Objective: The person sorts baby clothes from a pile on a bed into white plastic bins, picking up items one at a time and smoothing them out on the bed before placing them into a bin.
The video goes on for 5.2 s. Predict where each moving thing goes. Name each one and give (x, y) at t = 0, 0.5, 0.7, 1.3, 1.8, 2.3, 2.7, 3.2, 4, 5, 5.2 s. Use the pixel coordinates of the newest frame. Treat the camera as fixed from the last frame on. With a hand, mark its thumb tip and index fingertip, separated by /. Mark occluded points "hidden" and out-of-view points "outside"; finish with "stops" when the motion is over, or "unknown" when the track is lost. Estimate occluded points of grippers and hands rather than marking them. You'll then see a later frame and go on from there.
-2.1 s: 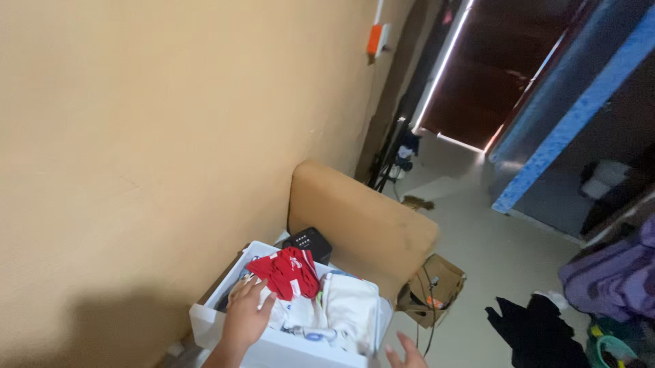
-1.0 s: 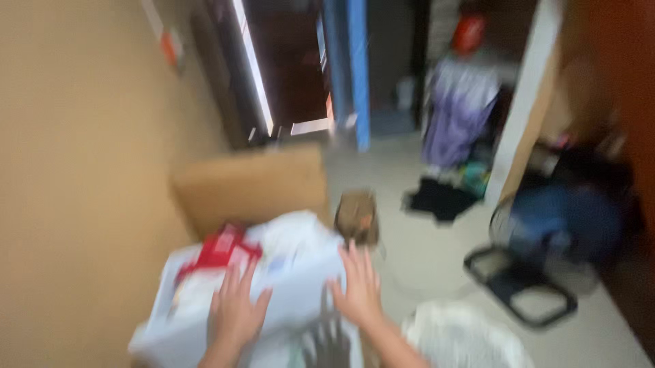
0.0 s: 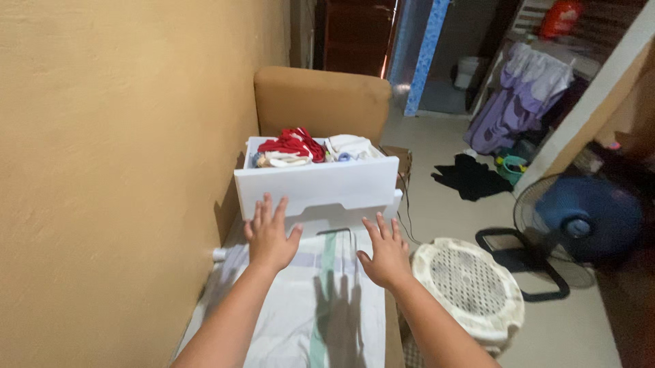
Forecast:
white plastic drawer bin: (317, 178) (317, 178) (325, 180) (332, 205) (336, 273) (343, 273) stops
folded clothes stack with plain white top: (350, 147) (350, 147) (350, 147) (350, 147) (350, 147) (350, 147) (350, 147) (379, 282) (385, 273) (267, 222) (235, 226)
left hand: (299, 229)/(284, 198) (286, 195)/(282, 162) (277, 197)/(280, 162) (280, 236)/(282, 207) (272, 322)/(280, 288) (311, 270)/(303, 268) (363, 283)/(346, 259) (346, 287)/(342, 270) (348, 284)/(344, 271) (230, 201)/(206, 206) (222, 216)/(180, 198)
right hand: (360, 255)/(366, 221) (346, 189)/(344, 153) (356, 188)/(350, 158) (370, 230)/(366, 201) (381, 323)/(379, 289) (408, 296)/(410, 278) (392, 281)/(398, 275) (387, 280)/(403, 264) (389, 262)/(382, 270) (280, 214)/(268, 215) (239, 222)/(230, 225)

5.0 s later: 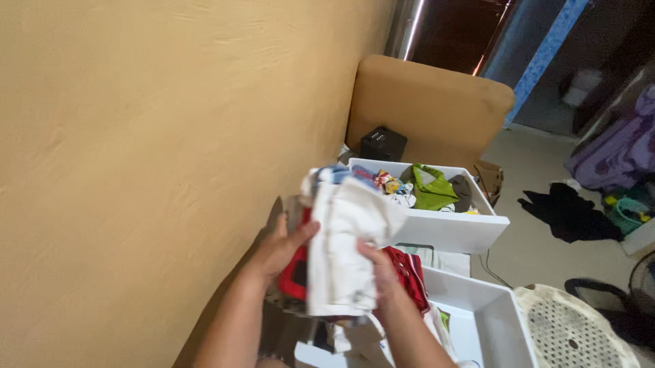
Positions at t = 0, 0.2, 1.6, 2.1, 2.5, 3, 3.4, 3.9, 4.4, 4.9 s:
folded clothes stack with plain white top: (338, 245) (300, 237) (313, 245) (323, 261) stops
folded white and brown clothes bundle: (435, 325) (435, 325) (435, 325) (439, 342) (451, 335) (483, 277) (378, 185) (290, 239) (286, 243) (286, 243)
red baby garment: (407, 276) (407, 276) (407, 276) (413, 287) (400, 284) (390, 275) (352, 252) stops
clothes stack topped with white collared shirt: (368, 342) (368, 342) (368, 342) (368, 342) (368, 342) (368, 342) (368, 342) (368, 342) (394, 306) (392, 316)
left hand: (316, 226)/(280, 217) (302, 238)/(257, 204) (319, 267)/(313, 239) (396, 283)/(381, 267) (386, 282)/(368, 271) (452, 267)/(434, 251) (338, 175)/(346, 167) (318, 243)/(317, 228) (368, 275)/(358, 266) (386, 295)/(365, 303)
right hand: (359, 245)/(342, 239) (311, 241)/(299, 241) (378, 278)/(378, 270) (431, 324)/(425, 341) (442, 330)/(432, 323) (480, 280)/(466, 265) (386, 196)/(370, 184) (299, 249)/(315, 229) (412, 290)/(405, 318) (399, 302)/(382, 311)

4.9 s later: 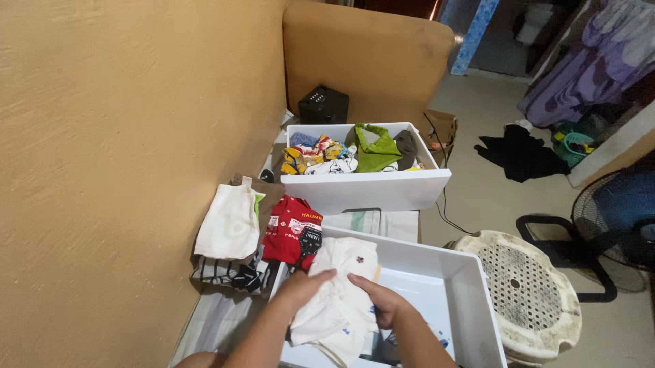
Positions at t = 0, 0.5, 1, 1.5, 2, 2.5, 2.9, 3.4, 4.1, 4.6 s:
clothes stack topped with white collared shirt: (338, 296) (393, 306) (323, 216) (231, 212) (235, 242) stops
dark gray dinosaur shirt: hidden hidden hidden hidden (360, 336) (389, 343) (381, 316) (271, 197) (218, 222) (220, 237)
white bib with blue trim: hidden hidden hidden hidden (430, 329) (440, 342) (438, 321) (358, 153) (211, 177) (223, 195)
black bow tie: hidden hidden hidden hidden hidden (486, 360) (486, 360) (486, 360) (486, 360) (344, 286)
left hand: (333, 274)/(318, 282) (384, 298)/(336, 295) (306, 189)/(254, 172) (231, 206)/(228, 182) (343, 259)/(345, 236) (375, 355)/(368, 337) (380, 309)/(380, 297) (260, 190)/(267, 180) (211, 195)/(206, 178) (324, 268)/(338, 252)
right hand: (351, 277)/(337, 288) (407, 295)/(392, 304) (352, 195)/(341, 199) (242, 205)/(277, 177) (405, 286)/(404, 277) (440, 353)/(449, 344) (439, 328)/(432, 301) (360, 178)/(366, 151) (273, 220)/(270, 195) (360, 291)/(356, 282)

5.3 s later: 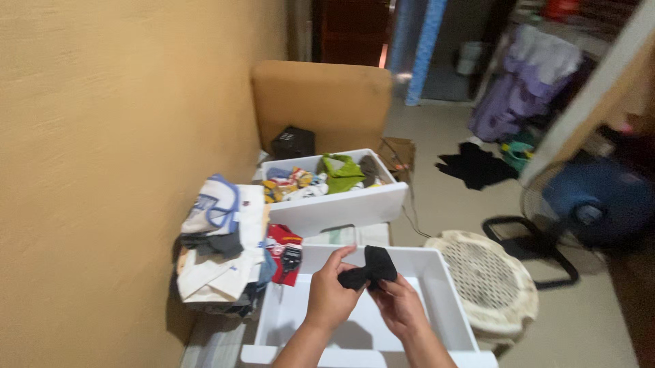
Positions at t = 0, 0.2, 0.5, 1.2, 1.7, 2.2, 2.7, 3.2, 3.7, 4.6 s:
white plastic drawer bin: (363, 309) (363, 309) (363, 309) (363, 309) (363, 309) (363, 309) (475, 278) (490, 286) (453, 244) (453, 244)
folded white and brown clothes bundle: (217, 307) (217, 307) (217, 307) (217, 307) (217, 307) (217, 307) (217, 307) hidden hidden (221, 244)
clothes stack topped with white collared shirt: (225, 256) (225, 256) (225, 256) (225, 256) (225, 256) (225, 256) (225, 256) (225, 256) (225, 256) (229, 199)
white bib with blue trim: (213, 206) (213, 206) (213, 206) (213, 206) (213, 206) (213, 206) (213, 206) (213, 206) (213, 206) (220, 164)
black bow tie: (368, 270) (386, 286) (391, 300) outside outside hidden hidden hidden hidden hidden
left hand: (365, 284)/(352, 244) (363, 296)/(372, 281) (381, 299)/(378, 284) outside outside/(546, 349) (320, 334)/(318, 320) (282, 294)/(265, 267) (255, 312)/(255, 291) (237, 283)/(226, 273) (211, 234)/(235, 230)
right hand: (382, 276)/(379, 264) (417, 279)/(391, 272) (407, 286)/(397, 283) outside outside (392, 353)/(393, 336) (501, 350)/(498, 323) (490, 320)/(500, 300) unknown

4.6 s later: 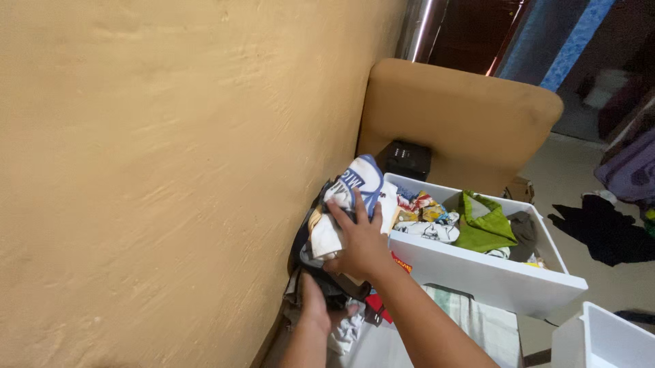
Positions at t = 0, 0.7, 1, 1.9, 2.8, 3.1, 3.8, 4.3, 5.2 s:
folded clothes stack with plain white top: (343, 329) outside stops
folded white and brown clothes bundle: (325, 286) (320, 327) stops
clothes stack topped with white collared shirt: (348, 230) (354, 251) stops
dark gray dinosaur shirt: (346, 210) (346, 210) (346, 210) (346, 210) (346, 210) (346, 210) (346, 207) outside outside
white bib with blue trim: (356, 186) (382, 180) outside outside outside outside outside outside outside
left hand: (310, 263)/(338, 264) (325, 287)/(320, 271) outside/(440, 338) outside outside outside (344, 271)/(355, 265) outside/(436, 346) outside
right hand: (330, 277)/(330, 205) (379, 216)/(376, 191) (501, 356)/(487, 311) outside outside outside (368, 253)/(367, 231) outside outside

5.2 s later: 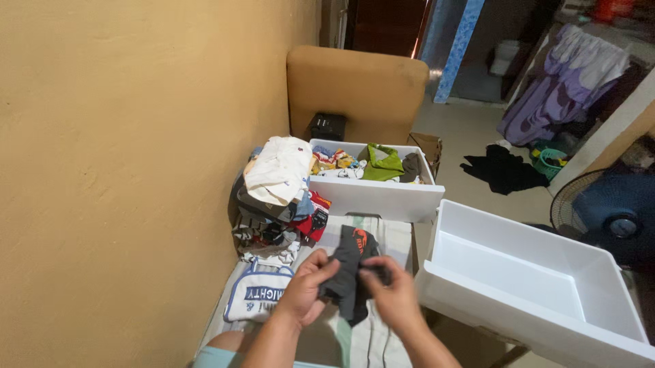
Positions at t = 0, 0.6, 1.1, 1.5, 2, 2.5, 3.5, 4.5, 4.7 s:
dark gray dinosaur shirt: (352, 271) (371, 283) (324, 261) (288, 262) (324, 239) (342, 275) (335, 269) (338, 282) (339, 286)
left hand: (333, 262)/(324, 269) (351, 265)/(355, 229) (298, 227)/(303, 220) (313, 216)/(317, 218) (253, 188)/(263, 190) (278, 298)/(278, 288) (289, 281)/(273, 252) (296, 314)/(301, 296) (298, 327)/(302, 313)
right hand: (366, 276)/(372, 264) (364, 245)/(344, 218) (433, 225)/(432, 213) (309, 271)/(305, 236) (395, 211)/(393, 205) (424, 301)/(414, 299) (389, 276)/(389, 263) (402, 296)/(391, 282) (403, 312)/(393, 294)

